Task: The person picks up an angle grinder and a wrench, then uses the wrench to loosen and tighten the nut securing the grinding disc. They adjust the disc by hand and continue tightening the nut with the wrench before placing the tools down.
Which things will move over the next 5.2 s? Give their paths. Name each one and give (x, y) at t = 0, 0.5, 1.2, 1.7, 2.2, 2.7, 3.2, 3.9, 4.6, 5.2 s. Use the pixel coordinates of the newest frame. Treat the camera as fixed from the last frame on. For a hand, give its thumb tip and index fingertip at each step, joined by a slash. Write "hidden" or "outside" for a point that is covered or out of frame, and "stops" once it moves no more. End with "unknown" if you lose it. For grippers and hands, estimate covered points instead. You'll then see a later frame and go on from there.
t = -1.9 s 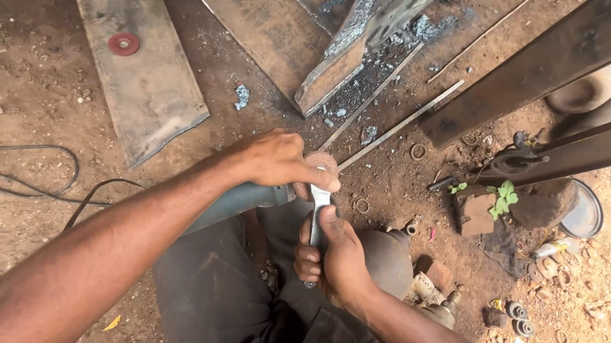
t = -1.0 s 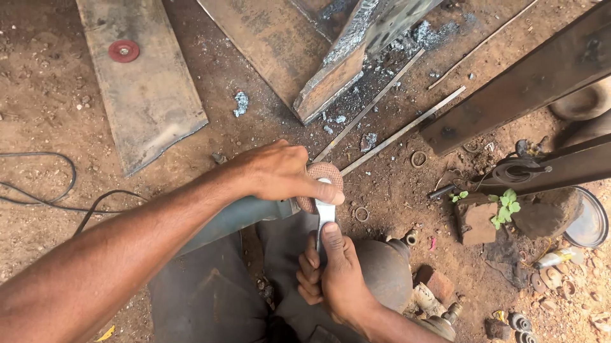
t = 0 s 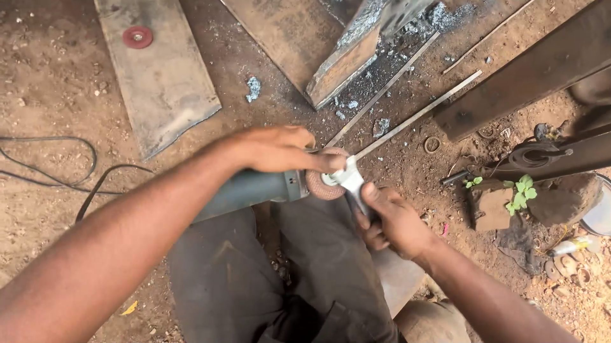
teal angle grinder with disc: (258, 188) (252, 186) (250, 184) (274, 183) (263, 185) (253, 162) (255, 167) (257, 165) (265, 171) (260, 173)
silver pin wrench: (357, 195) (344, 213) (332, 207) (330, 200) (315, 202) (328, 171) (290, 189) (306, 189) (333, 186) (330, 191)
left hand: (332, 176)/(295, 160) (304, 205)/(308, 148) (309, 197)/(305, 134) (359, 171)/(321, 176) (336, 179)/(298, 175) (328, 137)/(321, 144) (330, 148)/(303, 154) (331, 113)/(314, 140) (338, 122)/(327, 149) (338, 154)/(307, 161)
right hand: (371, 180)/(370, 221) (352, 212)/(339, 250) (341, 205)/(317, 238) (339, 201)/(311, 225) (323, 201)/(296, 227) (332, 160)/(323, 192) (310, 164)/(281, 183) (318, 168)/(292, 189) (340, 175)/(320, 201) (339, 176)/(320, 203)

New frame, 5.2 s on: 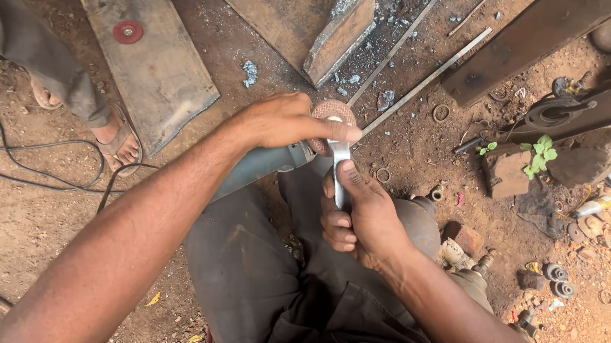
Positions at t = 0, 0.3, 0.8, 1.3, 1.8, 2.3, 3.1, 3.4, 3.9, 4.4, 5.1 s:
teal angle grinder with disc: (265, 162) (267, 166) (267, 164) (303, 155) (299, 163) (304, 169) (305, 167) (306, 169) (286, 165) (283, 164) (276, 160)
silver pin wrench: (341, 176) (342, 186) (338, 185) (383, 176) (367, 176) (378, 181) (387, 182) (387, 178) (397, 160) (365, 180) (348, 179)
left hand: (346, 136)/(314, 146) (351, 141)/(299, 148) (351, 140)/(312, 150) (391, 129)/(344, 131) (378, 138)/(333, 145) (388, 155)/(335, 148) (391, 166)/(346, 154) (381, 175)/(340, 154) (341, 169)/(322, 126) (343, 168)/(316, 123) (359, 142)/(311, 145)
right hand: (349, 160)/(331, 190) (348, 165)/(331, 192) (345, 166)/(330, 197) (393, 147)/(375, 172) (378, 157)/(361, 186) (386, 169)/(370, 197) (388, 177)/(380, 206) (395, 178)/(397, 201) (411, 156)/(392, 192) (377, 169)/(357, 199) (360, 161)/(344, 193)

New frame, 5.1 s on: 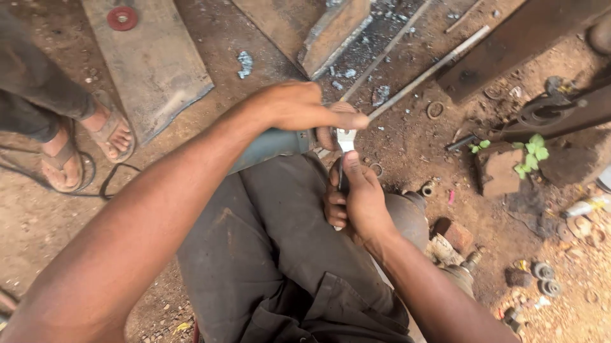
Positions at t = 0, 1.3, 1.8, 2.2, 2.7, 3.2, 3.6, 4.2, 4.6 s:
teal angle grinder with disc: (273, 146) (284, 153) (281, 155) (291, 159) (247, 167) (263, 167) stops
silver pin wrench: (344, 167) (356, 166) (358, 166) (372, 161) (413, 83) (371, 83) (357, 87) (349, 88) (350, 68)
left hand: (356, 129)/(309, 133) (373, 140)/(316, 134) (370, 141)/(313, 132) (370, 149)/(322, 138) (314, 147)/(310, 125) (303, 124)/(301, 106) (304, 128)/(297, 113) (305, 127)/(286, 112) (304, 126)/(293, 106)
right hand: (357, 149)/(340, 181) (367, 154)/(349, 183) (368, 155)/(352, 186) (377, 164)/(384, 185) (405, 97)/(393, 121) (371, 108)/(367, 109) (370, 104)/(368, 97) (359, 105)/(351, 101) (338, 88)/(339, 83)

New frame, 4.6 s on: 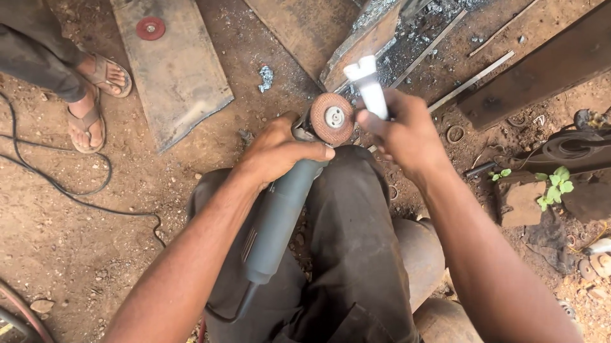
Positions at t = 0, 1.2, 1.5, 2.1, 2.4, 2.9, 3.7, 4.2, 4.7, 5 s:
teal angle grinder with disc: (286, 198) (288, 203) (287, 205) (284, 199) (268, 199) (270, 199) (278, 194) stops
silver pin wrench: (373, 98) (349, 174) (343, 176) (332, 169) (309, 168) (329, 161) (328, 150) (322, 126) (315, 119) (317, 117)
left hand: (327, 156)/(314, 133) (331, 156)/(314, 132) (329, 157)/(319, 133) (316, 150)/(316, 130) (327, 121)/(294, 141) (318, 113)/(300, 128) (314, 93)/(285, 117) (292, 99)/(260, 118) (293, 102)/(271, 120) (298, 115)/(266, 115)
right hand: (361, 117)/(362, 112) (356, 147)/(340, 157) (352, 149)/(336, 159) (344, 144)/(322, 163) (325, 143)/(305, 163) (327, 141)/(320, 151) (334, 137)/(322, 153) (328, 131)/(325, 153) (322, 124)/(323, 134) (324, 128)/(322, 130)

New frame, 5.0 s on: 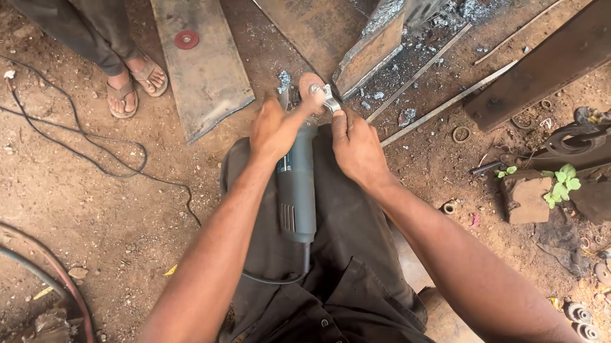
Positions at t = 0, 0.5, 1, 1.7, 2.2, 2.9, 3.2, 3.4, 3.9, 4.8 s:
teal angle grinder with disc: (297, 171) (297, 176) (290, 175) (285, 152) (292, 151) (290, 153) (288, 154) (289, 152) (284, 154) (292, 141)
silver pin wrench: (332, 105) (331, 105) (370, 81) (370, 104) (375, 102) (360, 127) (357, 125) (359, 128) (357, 131) (356, 111)
left hand: (316, 100)/(288, 104) (315, 137)/(302, 122) (316, 144)/(311, 102) (352, 102)/(313, 102) (344, 84)/(304, 78) (348, 87)/(325, 98) (347, 87)/(325, 95) (364, 105)/(321, 81) (359, 115)/(348, 123) (357, 97)/(350, 108)
right hand: (339, 112)/(337, 118) (338, 112)/(340, 121) (363, 94)/(358, 115) (352, 110)/(351, 109) (351, 106)/(357, 99) (365, 133)/(371, 146) (361, 136)/(373, 135) (359, 136)/(374, 138) (359, 139)/(376, 138) (358, 121)/(373, 115)

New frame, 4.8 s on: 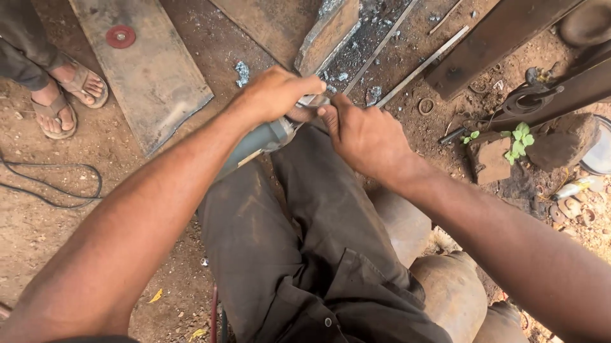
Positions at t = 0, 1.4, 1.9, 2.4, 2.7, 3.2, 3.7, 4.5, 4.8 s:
teal angle grinder with disc: (258, 141) (272, 143) (277, 132) (276, 132) (275, 135) (278, 136) (276, 136) (276, 143) (282, 140)
silver pin wrench: (320, 101) (327, 94) (330, 96) (336, 95) (337, 96) (338, 92) (339, 89) (342, 108) (343, 111)
left hand: (318, 86)/(312, 99) (326, 88)/(322, 83) (331, 59)/(318, 79) (339, 79)/(333, 87) (337, 79)/(333, 86) (337, 76)/(337, 82) (337, 74)/(336, 81) (337, 61)/(329, 93) (339, 56)/(331, 90)
right hand: (324, 111)/(337, 103) (339, 98)/(354, 83) (336, 106)/(355, 104) (340, 104)/(360, 107) (340, 105)/(359, 109) (342, 100)/(361, 103) (344, 101)/(363, 97) (347, 116)/(362, 118) (346, 122)/(359, 125)

